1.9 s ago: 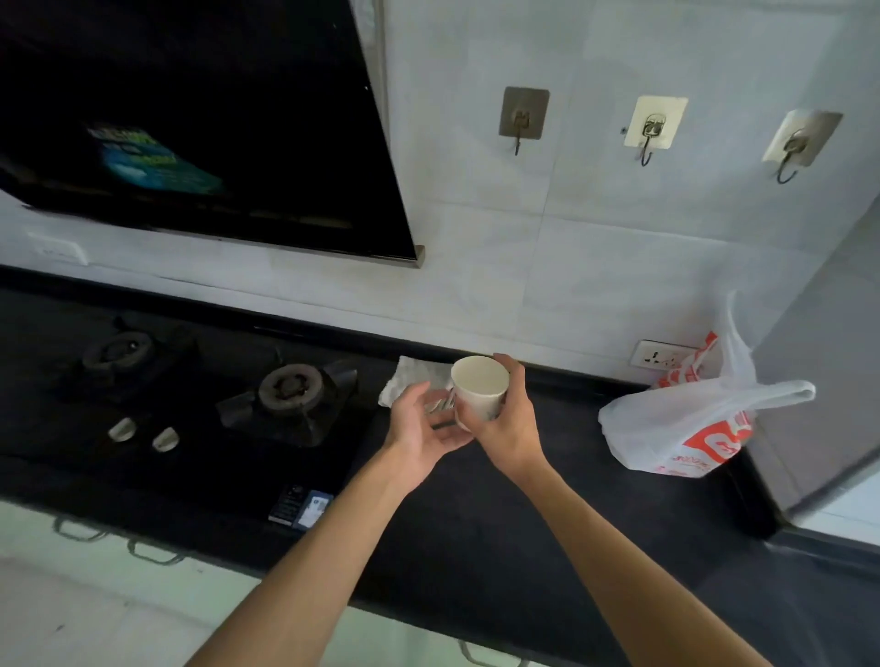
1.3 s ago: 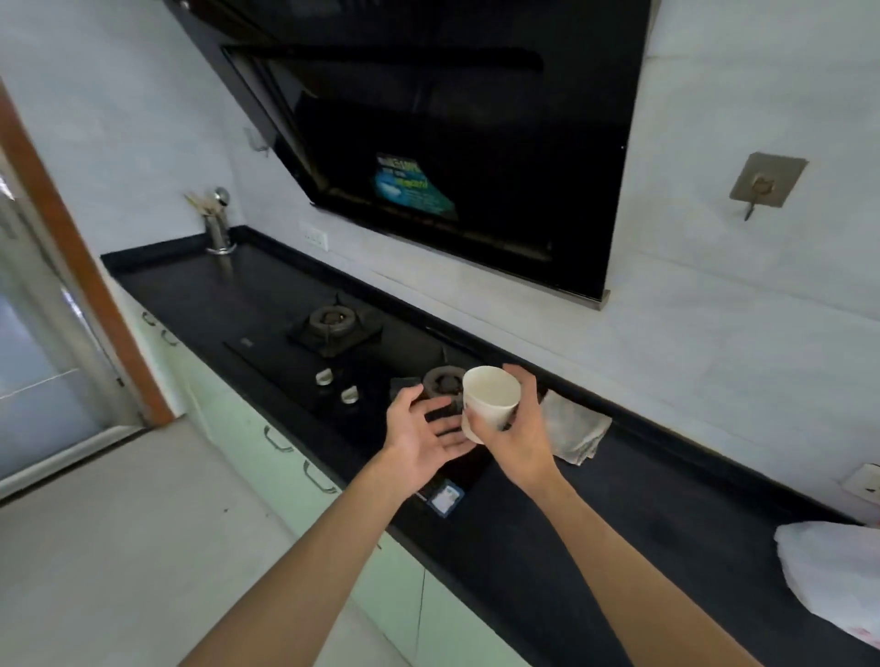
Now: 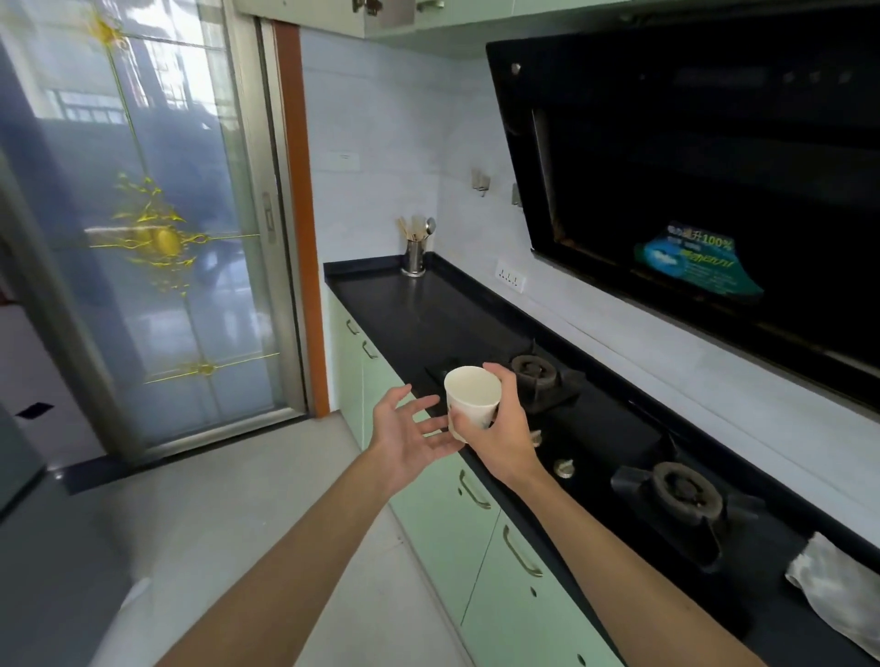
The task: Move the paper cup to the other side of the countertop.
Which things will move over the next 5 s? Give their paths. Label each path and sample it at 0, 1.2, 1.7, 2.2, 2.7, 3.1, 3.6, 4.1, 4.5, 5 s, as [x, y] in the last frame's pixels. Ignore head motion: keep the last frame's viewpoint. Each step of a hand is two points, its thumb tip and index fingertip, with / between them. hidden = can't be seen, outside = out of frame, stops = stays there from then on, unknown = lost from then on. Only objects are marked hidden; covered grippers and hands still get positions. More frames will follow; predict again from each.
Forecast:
white paper cup: [473, 399] [408, 280] [379, 265] [340, 243] [343, 245] [370, 248] [404, 254] [429, 264] [436, 274] [433, 285]
left hand: [418, 389]/[443, 402] [373, 284]/[390, 294] [348, 269]/[365, 280] [315, 250]/[333, 262] [328, 251]/[341, 264] [353, 252]/[365, 265] [389, 259]/[401, 272] [419, 269]/[428, 282] [426, 280]/[432, 294] [424, 287]/[428, 300]
right hand: [452, 415]/[482, 367] [393, 297]/[411, 264] [367, 281]/[381, 253] [330, 256]/[348, 236] [335, 258]/[356, 239] [364, 262]/[382, 247] [396, 269]/[417, 255] [422, 280]/[443, 268] [429, 290]/[450, 283] [427, 301]/[447, 295]

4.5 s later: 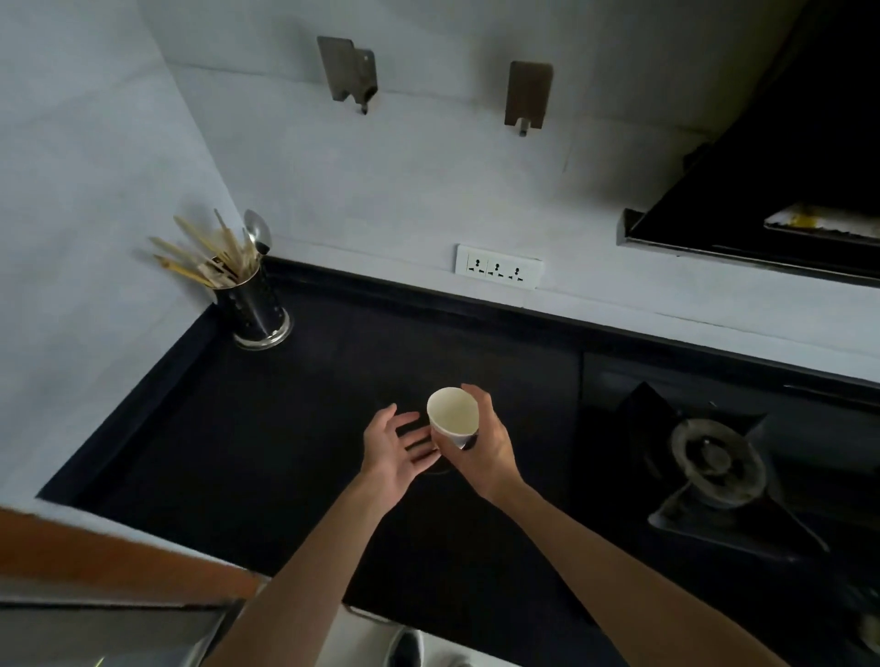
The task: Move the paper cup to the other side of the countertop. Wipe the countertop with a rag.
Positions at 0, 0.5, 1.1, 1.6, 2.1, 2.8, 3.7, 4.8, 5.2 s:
white paper cup: [454, 415] [425, 414] [423, 410] [428, 413] [428, 413] hidden hidden hidden hidden
left hand: [397, 407]/[420, 418] [379, 405]/[399, 417] [388, 399]/[406, 411] [442, 382]/[440, 355] [655, 437]/[649, 385] outside unknown
right hand: [434, 435]/[462, 387] [414, 434]/[441, 393] [412, 429]/[442, 393] [459, 436]/[501, 386] [696, 492]/[737, 442] outside unknown

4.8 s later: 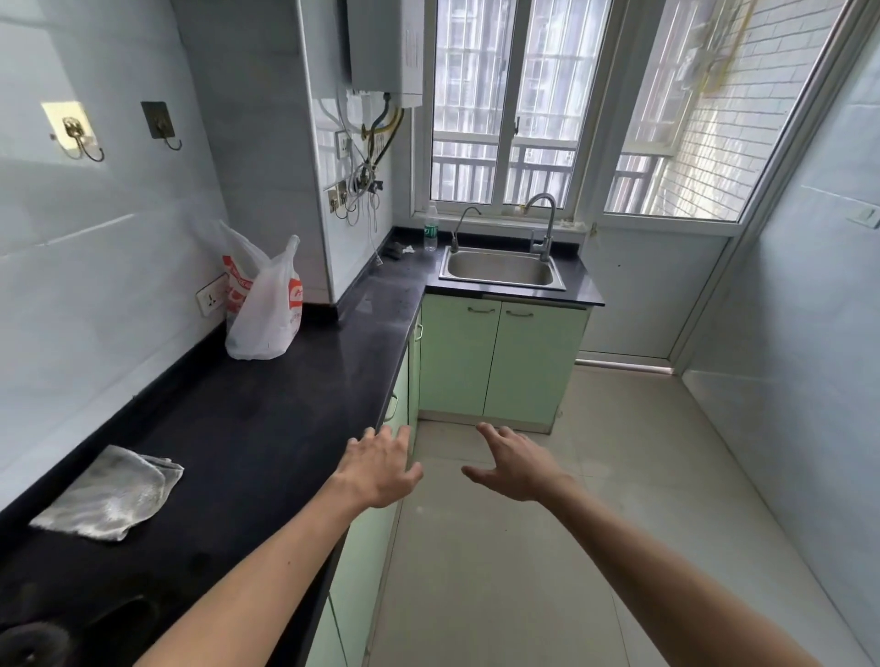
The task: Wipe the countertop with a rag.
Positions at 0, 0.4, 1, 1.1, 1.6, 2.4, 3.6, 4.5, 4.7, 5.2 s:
folded grey rag: [111, 494] [111, 494] [111, 494] [111, 494] [111, 494] [111, 494] [111, 494] [115, 499] [115, 500] [236, 402]
left hand: [418, 462]/[403, 433] [428, 398]/[412, 384] [428, 350]/[413, 341] [427, 344]/[412, 335] [394, 309]/[380, 303] [305, 309]/[288, 308] [263, 479]/[218, 485] [261, 500]/[216, 505] stops
right hand: [461, 466]/[479, 421] [468, 397]/[478, 367] [465, 354]/[470, 334] [460, 350]/[466, 331] [418, 314]/[423, 297] [335, 293]/[327, 275] [274, 391]/[249, 388] [85, 518]/[49, 519] [92, 527]/[53, 528] [219, 413]/[197, 404]

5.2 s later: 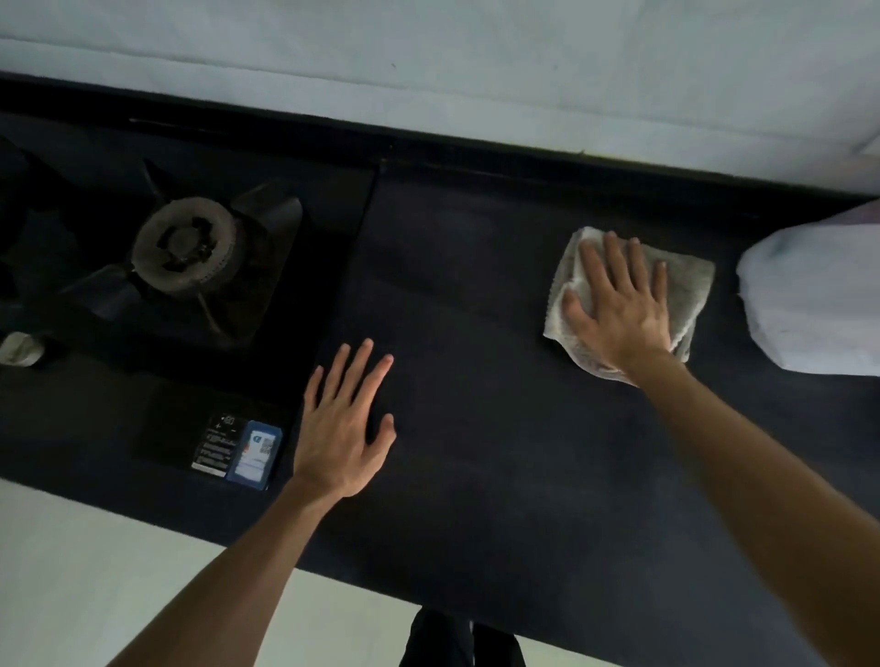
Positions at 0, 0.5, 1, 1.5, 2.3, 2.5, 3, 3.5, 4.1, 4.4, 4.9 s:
folded grey rag: [627, 304] [471, 320] [714, 394] [598, 434] [666, 377] [577, 261] [463, 246] [451, 310] [517, 306] [618, 371] [677, 338]
right hand: [568, 294]/[589, 249] [412, 325]/[428, 272] [616, 376]/[645, 325] [512, 434]/[524, 368] [587, 389]/[600, 328] [518, 268]/[542, 217] [409, 263]/[421, 215] [398, 328]/[410, 270] [454, 317]/[465, 259] [535, 382]/[553, 323] [593, 332]/[609, 281]

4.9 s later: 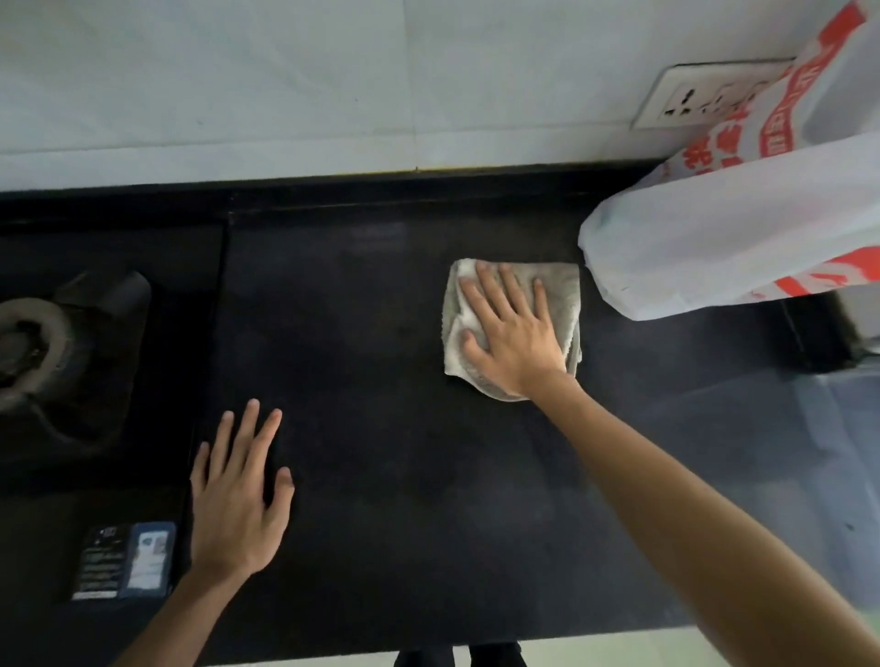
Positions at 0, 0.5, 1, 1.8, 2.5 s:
folded grey rag: [512, 327] [546, 343] [428, 346] [375, 395] [283, 264]
right hand: [468, 332]/[472, 281] [499, 342]/[505, 292] [377, 354]/[385, 298] [318, 413]/[323, 351] [221, 276]/[229, 228]

